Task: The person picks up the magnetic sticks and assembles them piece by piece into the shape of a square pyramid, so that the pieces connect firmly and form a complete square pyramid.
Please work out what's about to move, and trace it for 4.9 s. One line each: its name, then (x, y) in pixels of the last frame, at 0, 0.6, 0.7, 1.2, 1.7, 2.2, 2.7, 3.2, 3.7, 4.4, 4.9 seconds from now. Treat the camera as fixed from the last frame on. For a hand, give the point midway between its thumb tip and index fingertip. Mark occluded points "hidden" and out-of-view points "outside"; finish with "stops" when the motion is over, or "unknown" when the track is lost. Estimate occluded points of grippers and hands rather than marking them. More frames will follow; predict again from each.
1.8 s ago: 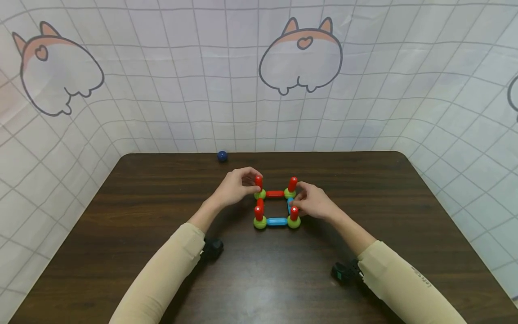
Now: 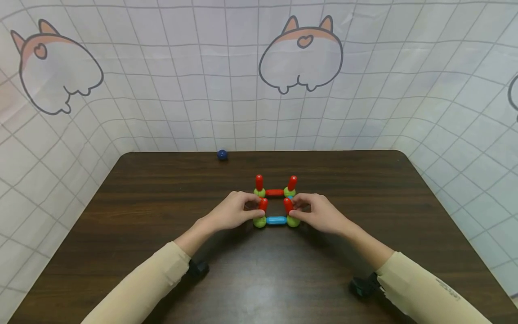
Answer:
red magnetic stick: (259, 183) (259, 183) (259, 183) (259, 183) (259, 183) (259, 183) (258, 180) (261, 184) (264, 187) (266, 191) (266, 192)
red magnetic stick: (292, 183) (292, 183) (292, 183) (292, 183) (292, 183) (292, 183) (290, 180) (290, 183) (287, 186) (282, 191) (280, 192)
left hand: (264, 210) (266, 209) (266, 208) (267, 207) (267, 207) (255, 189) (260, 183) (262, 185) (265, 189) (265, 192) (266, 193)
right hand: (287, 209) (285, 207) (285, 206) (283, 206) (283, 205) (291, 188) (289, 182) (288, 183) (285, 187) (282, 191) (281, 192)

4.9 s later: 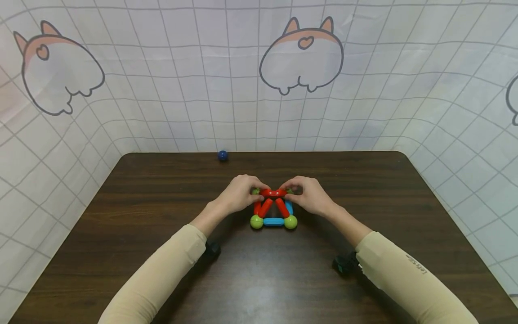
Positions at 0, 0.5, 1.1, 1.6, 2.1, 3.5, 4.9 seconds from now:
dark blue magnetic ball: (223, 156) (223, 156) (223, 156) (223, 156) (223, 156) (226, 166) (243, 182)
left hand: (266, 194) (266, 194) (264, 193) (245, 176) (226, 161) (228, 165) (246, 181)

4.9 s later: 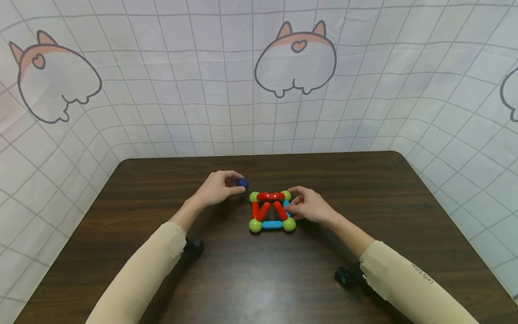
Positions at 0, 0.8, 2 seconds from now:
dark blue magnetic ball: (242, 184) (261, 188) (271, 196)
left hand: (245, 183) (262, 189) (272, 198)

